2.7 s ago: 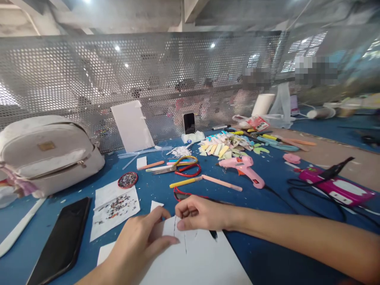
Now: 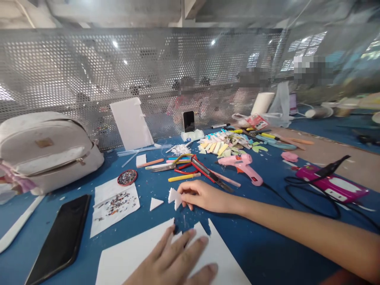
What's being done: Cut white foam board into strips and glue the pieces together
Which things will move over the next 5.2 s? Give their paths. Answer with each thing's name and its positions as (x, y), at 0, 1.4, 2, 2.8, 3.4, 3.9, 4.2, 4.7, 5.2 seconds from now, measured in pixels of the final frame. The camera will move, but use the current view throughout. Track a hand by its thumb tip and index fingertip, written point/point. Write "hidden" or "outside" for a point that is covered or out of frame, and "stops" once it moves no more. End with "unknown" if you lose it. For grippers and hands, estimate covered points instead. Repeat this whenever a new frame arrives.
red utility knife: (210, 175) (210, 175) (203, 168) (204, 162) (236, 182) (237, 183) (241, 190) (242, 186) (239, 189)
large white foam board: (172, 261) (168, 252) (167, 250) (173, 252) (175, 252) (180, 242) (182, 242) (182, 242) (191, 254)
small jagged foam cutout: (175, 198) (169, 185) stops
right hand: (178, 198)/(179, 203) (199, 222)/(192, 216) (206, 173)/(205, 168) (206, 172)/(202, 164) (207, 181)/(206, 184) (213, 174)/(212, 179) (214, 180)/(213, 186) (215, 178)/(215, 183) (212, 180)/(213, 187)

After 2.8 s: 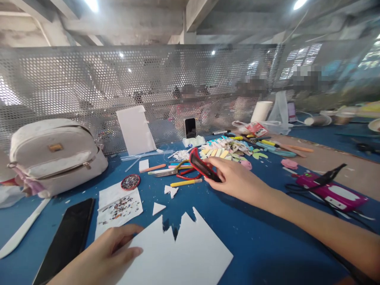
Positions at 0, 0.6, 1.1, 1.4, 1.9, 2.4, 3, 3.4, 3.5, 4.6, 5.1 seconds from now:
red utility knife: (205, 169) (235, 188) (237, 188) (240, 195) (241, 192) (238, 194) (239, 197) (237, 195) (237, 195) (236, 192) (219, 188)
large white foam board: (175, 257) (177, 258) (182, 247) (184, 247) (184, 248) (193, 260) (201, 251) stops
small rectangular foam piece: (144, 165) (144, 165) (144, 165) (144, 165) (144, 165) (144, 165) (145, 165) (139, 156) (138, 155) (189, 216) (187, 216)
left hand: (141, 246)/(148, 234) (140, 245)/(144, 231) (157, 224)/(160, 217) (158, 227)/(162, 217) (155, 224)/(161, 217) (156, 239)/(166, 237) (148, 165)/(148, 161) (145, 157)/(146, 152) (144, 154)/(144, 149) (199, 229)/(186, 212) (182, 259)/(188, 224)
right hand: (207, 178)/(204, 170) (208, 187)/(208, 189) (214, 180)/(213, 185) (215, 186)/(214, 192) (216, 183)/(216, 189) (213, 186)/(214, 193) (213, 190)/(214, 196) (212, 188)/(215, 196) (212, 188)/(215, 196) (213, 184)/(212, 190) (200, 187)/(198, 193)

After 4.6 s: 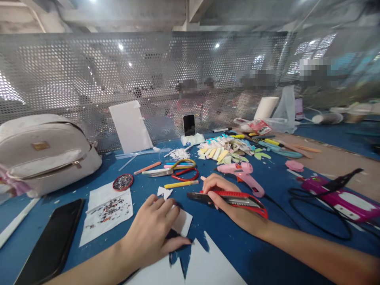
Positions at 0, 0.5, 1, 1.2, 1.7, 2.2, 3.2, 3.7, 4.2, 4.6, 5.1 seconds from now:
red utility knife: (233, 201) (216, 198) (201, 195) (198, 195) (201, 201) (207, 208) (225, 217) (235, 224) (238, 227) (244, 226) (237, 204)
left hand: (190, 238)/(178, 217) (169, 273)/(179, 232) (165, 244)/(175, 231) (165, 244)/(175, 230) (165, 243)/(176, 230) (167, 241)/(177, 229) (168, 243)/(176, 229) (167, 243)/(177, 229) (167, 244)/(177, 228) (166, 249)/(176, 229) (168, 268)/(175, 229)
right hand: (207, 189)/(207, 196) (193, 192)/(190, 199) (179, 197)/(177, 200) (177, 197)/(176, 201) (183, 207)/(178, 209) (191, 214)/(185, 212) (206, 219)/(199, 218) (211, 223)/(205, 222) (216, 224)/(208, 224) (218, 223)/(211, 222) (212, 204)/(203, 204)

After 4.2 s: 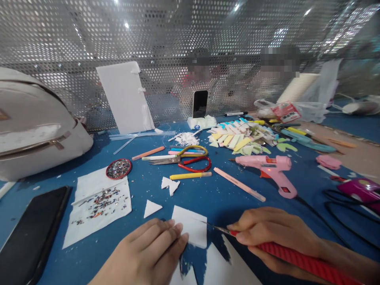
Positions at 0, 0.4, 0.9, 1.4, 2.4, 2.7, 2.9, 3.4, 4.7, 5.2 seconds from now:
red utility knife: (291, 257) (301, 258) (328, 245) (221, 223) (254, 205) (262, 209) (251, 193) (231, 203) (248, 245) (285, 284)
small rectangular foam piece: (191, 226) (191, 226) (193, 224) (191, 226) (203, 231) (196, 233) (192, 228) (194, 236) (196, 236) (198, 235)
thin white foam strip: hidden hidden hidden hidden (209, 215) (212, 214) (208, 198) (198, 203) stops
left hand: (179, 264)/(189, 235) (177, 267)/(188, 236) outside/(187, 237) (184, 232)/(174, 217) (196, 226)/(183, 209) (191, 224)/(177, 207) (190, 221)/(180, 198) (179, 225)/(182, 217) (191, 235)/(194, 237) (189, 237)/(195, 236)
right hand: (245, 239)/(240, 244) (248, 238)/(245, 242) (263, 229)/(244, 224) (195, 221)/(186, 202) (213, 224)/(209, 191) (216, 219)/(218, 189) (211, 204)/(212, 181) (207, 195)/(204, 186) (212, 230)/(203, 234) (239, 253)/(235, 268)

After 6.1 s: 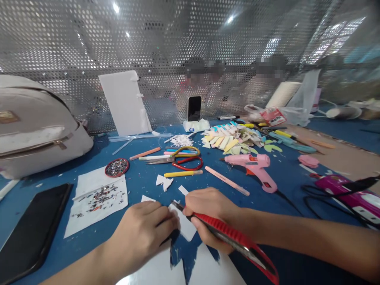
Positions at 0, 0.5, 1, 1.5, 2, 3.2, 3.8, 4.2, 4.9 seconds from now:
red utility knife: (224, 232) (244, 243) (247, 238) (238, 232) (234, 239) (252, 267) (259, 276) (305, 263) (220, 208)
small rectangular foam piece: (183, 222) (184, 221) (185, 222) (184, 222) (182, 222) (184, 221) (184, 221) (184, 221) (176, 207)
left hand: (178, 226)/(179, 225) (179, 226)/(180, 225) (179, 228)/(181, 223) (178, 227)/(178, 224) (177, 228)/(177, 225) (177, 230)/(177, 227) (178, 229)/(177, 227) (176, 223)/(184, 206) (188, 217)/(185, 198)
right hand: (197, 220)/(195, 225) (210, 232)/(215, 234) (208, 226)/(202, 229) (194, 216)/(191, 217) (193, 223)/(201, 227) (216, 247)/(230, 253) (230, 256)/(239, 271) (234, 241)/(229, 238) (182, 207)/(194, 186)

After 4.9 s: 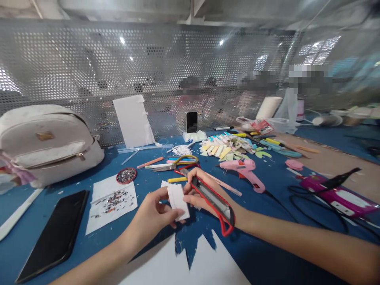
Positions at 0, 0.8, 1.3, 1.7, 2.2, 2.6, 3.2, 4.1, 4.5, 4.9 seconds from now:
red utility knife: (211, 199) (214, 200) (220, 215) (224, 204) (220, 205) (218, 207) (217, 212) (226, 201) (226, 210) (214, 214)
small rectangular foam piece: (178, 202) (183, 209) (189, 215) (194, 204) (193, 200) (193, 202) (192, 206) (180, 207) (177, 217) (178, 215)
thin white foam strip: hidden (177, 211) (182, 216) (175, 208) (172, 193) (175, 206) (184, 154) hidden hidden hidden
left hand: (188, 209)/(185, 196) (186, 207)/(182, 209) (193, 215)/(182, 221) (184, 203)/(178, 207) (175, 189)/(180, 189) (182, 201)/(181, 204) (181, 156)/(183, 157) (175, 197)/(182, 196) (168, 204)/(175, 199) (180, 267)/(185, 228)
right hand: (182, 200)/(191, 185) (190, 204)/(194, 190) (186, 215)/(198, 194) (190, 200)/(202, 186) (191, 195)/(202, 183) (191, 196)/(200, 186) (190, 200)/(198, 190) (198, 188)/(205, 184) (197, 200)/(196, 193) (189, 207)/(182, 200)

